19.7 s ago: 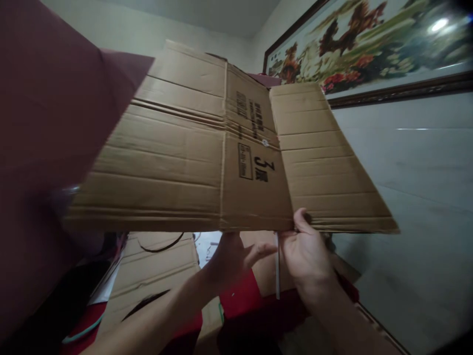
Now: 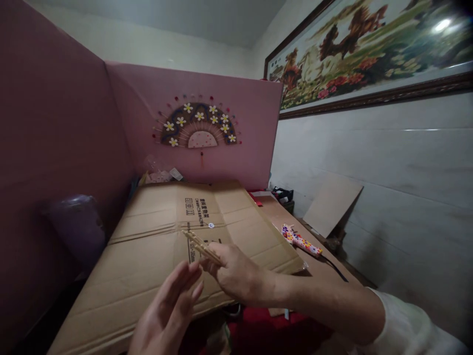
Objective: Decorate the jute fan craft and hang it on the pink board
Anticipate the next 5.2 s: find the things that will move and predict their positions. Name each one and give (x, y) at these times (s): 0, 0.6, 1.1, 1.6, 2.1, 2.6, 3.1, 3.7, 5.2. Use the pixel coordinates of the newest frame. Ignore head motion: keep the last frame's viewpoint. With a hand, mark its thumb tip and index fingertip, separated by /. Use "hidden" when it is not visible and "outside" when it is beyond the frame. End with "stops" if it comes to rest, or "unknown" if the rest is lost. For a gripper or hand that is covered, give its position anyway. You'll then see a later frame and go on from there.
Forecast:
large flattened cardboard box: (191, 232) (191, 232) (191, 232) (191, 232) (191, 232) (191, 232) (191, 232) (191, 232) (197, 212)
bundle of bamboo sticks: (205, 249) (181, 250) (164, 246) (185, 242) (209, 236) (214, 242) (214, 250) hidden hidden
left hand: (198, 279)/(196, 258) (175, 230)/(186, 237) (161, 221)/(177, 234) (197, 226)/(200, 236) unknown
right hand: (205, 265)/(206, 270) (211, 245)/(206, 258) (206, 248)/(214, 253) unknown

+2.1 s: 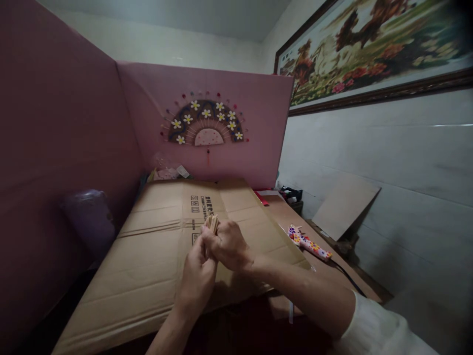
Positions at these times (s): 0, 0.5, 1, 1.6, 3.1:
large flattened cardboard box: (195, 225) (195, 225) (195, 225) (195, 225) (200, 210)
bundle of bamboo sticks: (211, 235) (215, 241) (216, 249) hidden hidden
right hand: (203, 225)/(212, 236) (206, 218)/(211, 235) (207, 223)/(214, 235) (232, 240)/(218, 231) unknown

